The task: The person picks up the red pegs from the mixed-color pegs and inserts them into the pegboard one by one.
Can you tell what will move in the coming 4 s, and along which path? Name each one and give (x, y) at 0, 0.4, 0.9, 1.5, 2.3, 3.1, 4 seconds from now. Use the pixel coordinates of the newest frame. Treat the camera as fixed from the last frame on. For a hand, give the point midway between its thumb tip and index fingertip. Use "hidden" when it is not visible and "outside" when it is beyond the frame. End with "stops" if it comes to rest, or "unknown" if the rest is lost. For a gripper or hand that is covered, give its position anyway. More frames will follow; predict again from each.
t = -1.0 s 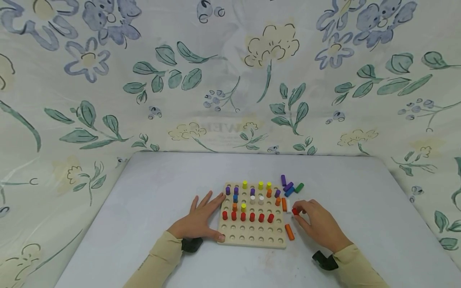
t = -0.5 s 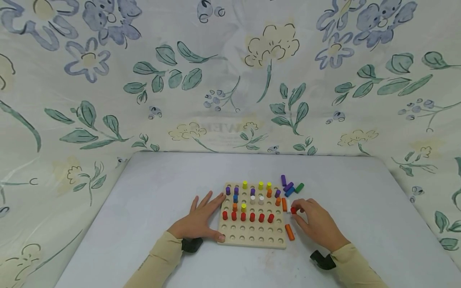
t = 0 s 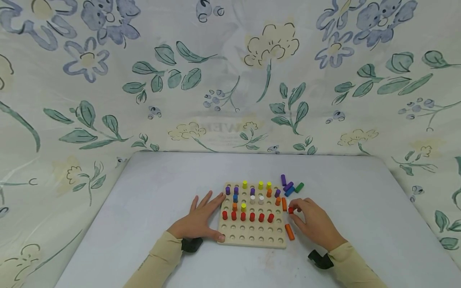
red wooden peg: (291, 210) (290, 211) (287, 212) (283, 215) (281, 217) (280, 218) hidden
right hand: (277, 211) (276, 211) (274, 212) (270, 216) (268, 218) (267, 219) unknown

